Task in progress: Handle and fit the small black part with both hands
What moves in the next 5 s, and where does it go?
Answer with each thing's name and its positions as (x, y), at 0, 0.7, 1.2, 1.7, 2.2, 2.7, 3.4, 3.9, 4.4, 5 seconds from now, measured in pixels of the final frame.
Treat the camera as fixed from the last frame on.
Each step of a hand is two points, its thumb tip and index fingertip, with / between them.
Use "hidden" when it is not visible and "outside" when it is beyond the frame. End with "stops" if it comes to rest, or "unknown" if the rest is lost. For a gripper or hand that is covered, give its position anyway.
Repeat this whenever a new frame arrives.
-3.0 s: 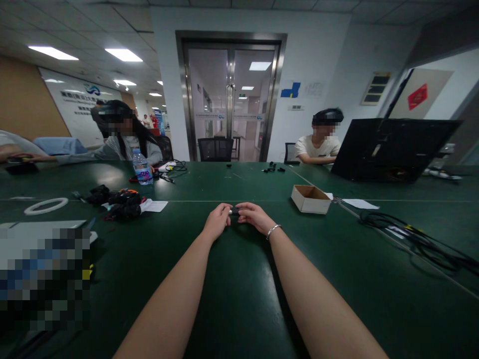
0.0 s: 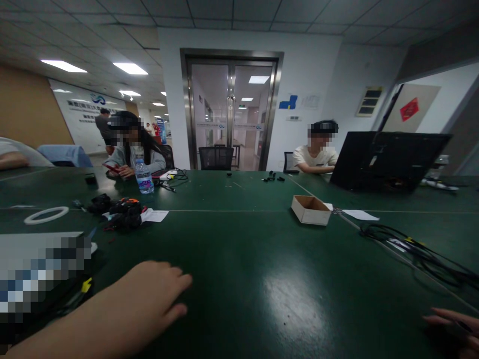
small black plastic part: hidden hidden (176, 285) (244, 230) (235, 226) (249, 223) (241, 222) (237, 221) stops

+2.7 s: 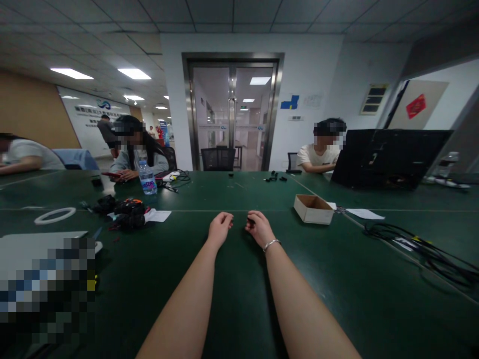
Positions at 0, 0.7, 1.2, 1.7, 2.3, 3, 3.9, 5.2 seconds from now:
small black plastic part: (250, 221) (242, 221) (238, 220) stops
right hand: (247, 215)/(249, 213) (243, 216)/(245, 213) (238, 215)/(240, 214) (240, 214)/(238, 214) (237, 214)/(239, 215) (236, 217)/(238, 215) (240, 211)/(240, 216) (239, 211)/(241, 218)

